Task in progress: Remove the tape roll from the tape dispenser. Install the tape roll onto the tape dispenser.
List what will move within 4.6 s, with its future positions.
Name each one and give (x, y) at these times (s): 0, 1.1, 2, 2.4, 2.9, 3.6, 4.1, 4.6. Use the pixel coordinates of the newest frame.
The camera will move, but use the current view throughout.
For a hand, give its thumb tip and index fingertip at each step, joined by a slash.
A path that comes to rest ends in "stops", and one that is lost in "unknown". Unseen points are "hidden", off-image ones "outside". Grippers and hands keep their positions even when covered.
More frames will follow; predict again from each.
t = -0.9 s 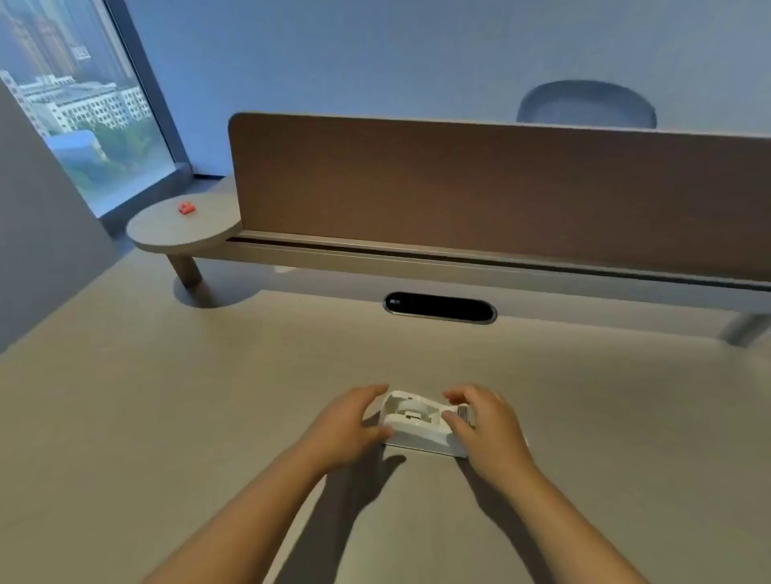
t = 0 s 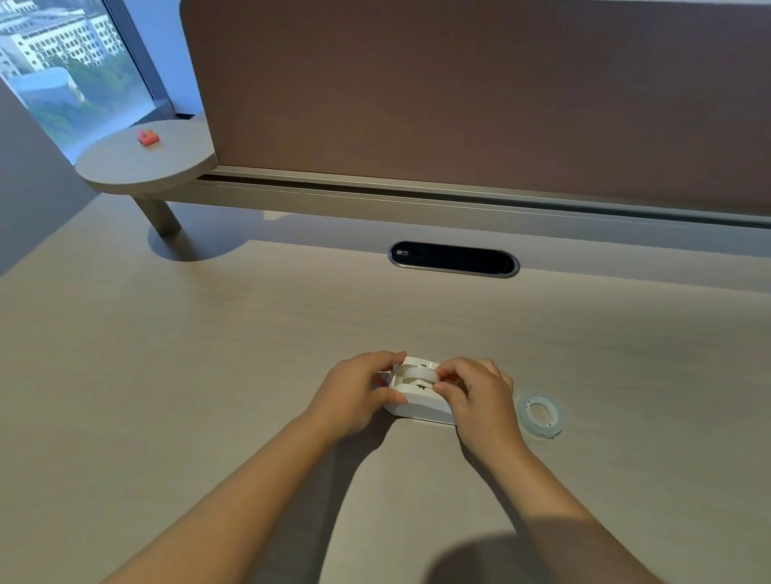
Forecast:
empty white tape roll core: (417, 374) (418, 552) (424, 481) (429, 471) (422, 470) stops
white plastic dispenser spindle: (420, 384) outside (495, 500) (552, 487) (645, 510) (544, 501) (479, 485) (482, 484)
full translucent tape roll: (541, 415) (541, 415) (541, 415) (541, 415) (552, 421) (497, 465) (466, 471) (468, 481)
left hand: (402, 390)/(405, 347) (423, 537)/(425, 562) (417, 460)/(422, 456) (433, 450)/(431, 426) (533, 428)/(538, 403) (495, 456)/(506, 449) (453, 452)/(479, 477) (463, 459)/(473, 487)
right hand: (434, 376)/(430, 377) (410, 558)/(426, 521) (490, 476)/(495, 458) (545, 472)/(551, 445) (619, 486)/(634, 490) (532, 479)/(538, 466) (478, 465)/(480, 442) (482, 461)/(481, 447)

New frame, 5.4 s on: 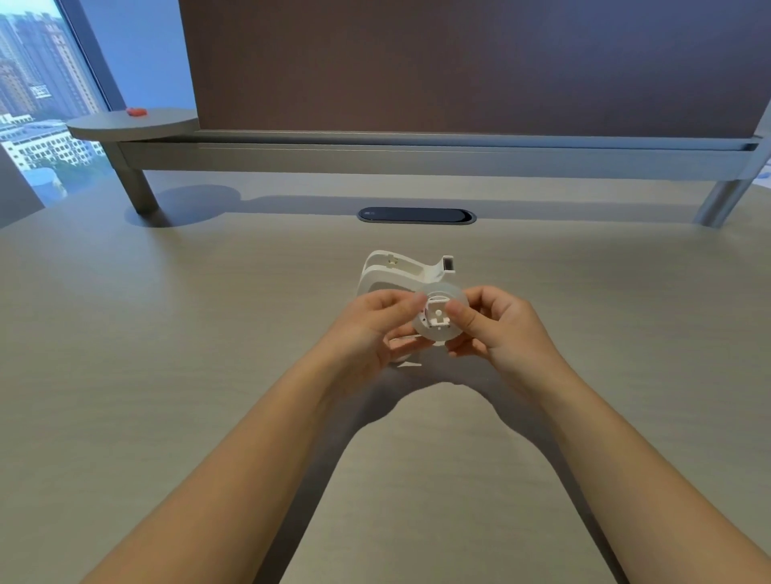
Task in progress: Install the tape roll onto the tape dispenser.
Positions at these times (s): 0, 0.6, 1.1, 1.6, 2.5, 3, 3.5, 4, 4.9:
white plastic dispenser spindle: (438, 314) (435, 317) (430, 311) (380, 250) (393, 269) stops
full translucent tape roll: (440, 312) (435, 312) (430, 306) (378, 244) (393, 261) (398, 262) (385, 262) (398, 264) (398, 264)
left hand: (430, 290)/(443, 306) (431, 313)/(423, 307) (427, 302)/(423, 300) (383, 243)/(379, 233) (387, 240)/(396, 247) (397, 247)/(397, 252) (363, 254)/(365, 252) (392, 264)/(378, 245) (413, 283)/(394, 248)
right hand: (436, 301)/(441, 310) (432, 308)/(439, 309) (431, 301)/(434, 305) (440, 265)/(446, 243) (410, 280)/(414, 255) (407, 279)/(413, 258) (382, 240)/(387, 244) (435, 253)/(424, 257) (449, 234)/(474, 246)

